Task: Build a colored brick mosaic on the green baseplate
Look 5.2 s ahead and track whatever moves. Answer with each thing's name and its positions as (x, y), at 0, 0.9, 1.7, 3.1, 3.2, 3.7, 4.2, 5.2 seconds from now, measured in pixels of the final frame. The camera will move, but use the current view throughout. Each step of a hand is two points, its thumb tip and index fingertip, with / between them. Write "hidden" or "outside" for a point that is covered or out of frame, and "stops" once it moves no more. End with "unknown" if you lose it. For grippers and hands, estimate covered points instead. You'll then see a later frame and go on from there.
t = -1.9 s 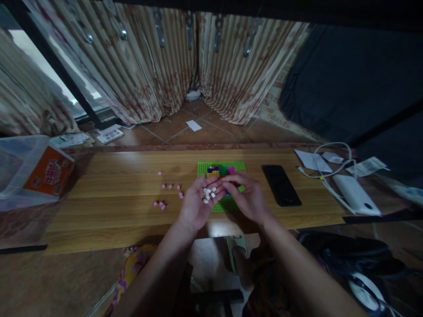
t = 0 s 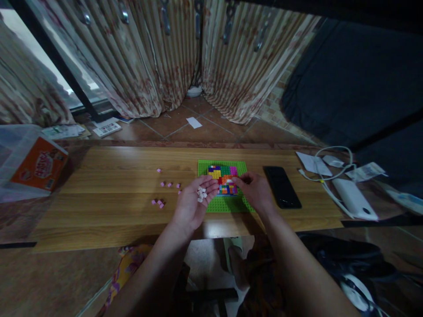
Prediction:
bunch of small white bricks: (202, 194) (216, 197) (203, 194) (207, 193) (203, 191) stops
left hand: (207, 178)/(211, 178) (206, 173)/(225, 178) (204, 176)/(212, 178) (200, 171)/(216, 176) (197, 171)/(211, 174) (193, 170)/(206, 173) (194, 169)/(205, 173) (198, 171)/(209, 175)
right hand: (232, 177)/(237, 182) (220, 193)/(213, 194) (236, 179)/(235, 179) (240, 180)/(237, 181) (243, 178)/(241, 181) (238, 181)/(240, 180) stops

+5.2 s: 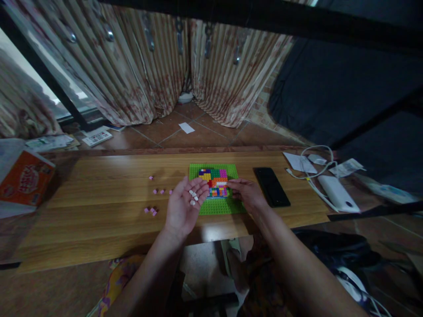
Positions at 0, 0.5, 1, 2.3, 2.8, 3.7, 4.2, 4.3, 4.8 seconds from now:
bunch of small white bricks: (194, 196) (204, 201) (200, 200) (181, 207) (181, 208) (197, 207) (198, 208) stops
small white brick: hidden hidden hidden hidden hidden hidden (203, 202) (205, 204) (212, 196)
left hand: (189, 177)/(200, 180) (190, 179)/(209, 182) (184, 180)/(205, 182) (178, 189)/(188, 191) (178, 189)/(187, 191) (184, 184)/(203, 188) (190, 186)/(207, 190) stops
right hand: (227, 183)/(230, 183) (221, 191)/(218, 191) (207, 204)/(202, 205) (217, 186)/(215, 189) (219, 183)/(219, 185) (209, 196)/(205, 195) (209, 205)/(204, 209) (210, 206)/(205, 210) (208, 204)/(203, 207)

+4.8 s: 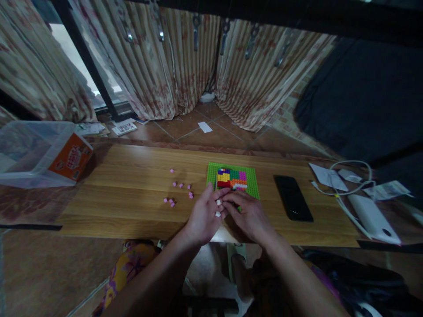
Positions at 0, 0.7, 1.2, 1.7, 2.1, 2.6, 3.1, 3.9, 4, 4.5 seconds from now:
bunch of small white bricks: (218, 208) (212, 211) (210, 210) (211, 208) (216, 207) (219, 209) (211, 207) stops
small white brick: (231, 196) (241, 189) (234, 189) hidden hidden hidden hidden hidden hidden hidden
left hand: (210, 184)/(230, 190) (214, 189)/(223, 194) (214, 192)/(220, 192) (210, 186)/(221, 191) (209, 182)/(225, 188) (213, 181)/(229, 188) (211, 183)/(220, 187) (209, 182)/(219, 187) stops
right hand: (226, 203)/(221, 205) (244, 187)/(242, 189) (236, 188)/(235, 189) (238, 183)/(246, 178) (241, 185)/(244, 179) (228, 205)/(224, 205) (242, 189)/(238, 186) (245, 183)/(246, 184) (243, 182)/(248, 182) (239, 183)/(245, 182)

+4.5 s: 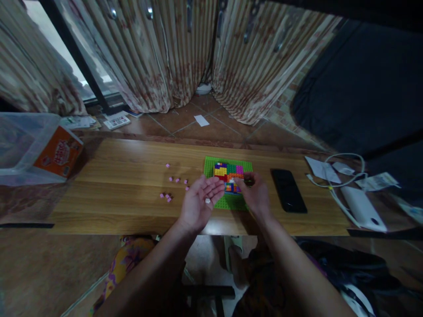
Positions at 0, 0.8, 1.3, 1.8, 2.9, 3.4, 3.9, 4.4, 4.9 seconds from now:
bunch of small white bricks: (208, 201) (236, 187) (240, 184) (239, 183) hidden hidden hidden hidden hidden
bunch of small pink bricks: (173, 186) (173, 186) (173, 186) (173, 186) (173, 186) (173, 186) (170, 184) (154, 187) (139, 190)
left hand: (204, 175)/(218, 180) (211, 178)/(216, 180) (218, 187)/(216, 183) (218, 189)/(217, 185) (213, 186)/(211, 183) unknown
right hand: (236, 177)/(242, 176) (237, 190)/(233, 189) (242, 184)/(238, 182) (242, 185)/(238, 184) (242, 175)/(244, 177) (234, 179)/(238, 177) (182, 186)/(181, 185) (170, 177)/(170, 176) (164, 171)/(164, 173)

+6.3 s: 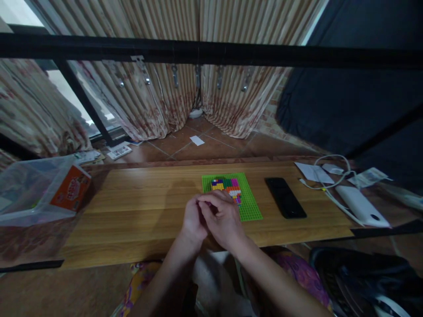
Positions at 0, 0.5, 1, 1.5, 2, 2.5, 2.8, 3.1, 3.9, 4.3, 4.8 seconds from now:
bunch of small pink bricks: hidden (207, 199) (210, 202) (211, 200) (210, 202) (209, 201) (208, 201) (208, 201) (221, 207) (219, 206) (216, 205)
small pink brick: hidden (245, 191) (239, 192) (240, 193) (238, 193) (237, 193) hidden hidden hidden hidden hidden
right hand: (203, 202)/(195, 203) (246, 192)/(246, 191) (241, 192)/(240, 193) (244, 193)/(240, 193) (241, 193)/(239, 192) (236, 192)/(238, 192) (244, 188)/(242, 191) (236, 189)/(238, 191) (230, 198)/(225, 201) (231, 202)/(225, 201) (243, 193)/(242, 197)

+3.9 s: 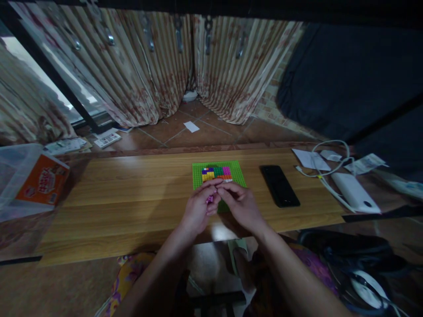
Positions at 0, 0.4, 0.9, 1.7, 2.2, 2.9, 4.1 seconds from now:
small pink brick: hidden hidden hidden hidden hidden (234, 185) (225, 186)
left hand: (218, 188)/(222, 181) (224, 188)/(229, 186) (208, 179)/(213, 190) (211, 188)/(217, 189) (219, 187)/(226, 192) (200, 181)/(200, 183) unknown
right hand: (221, 189)/(216, 192) (221, 193)/(215, 192) (236, 182)/(235, 186) (227, 181)/(232, 184) (220, 196)/(213, 193) (236, 185)/(236, 186) (225, 184)/(229, 185)

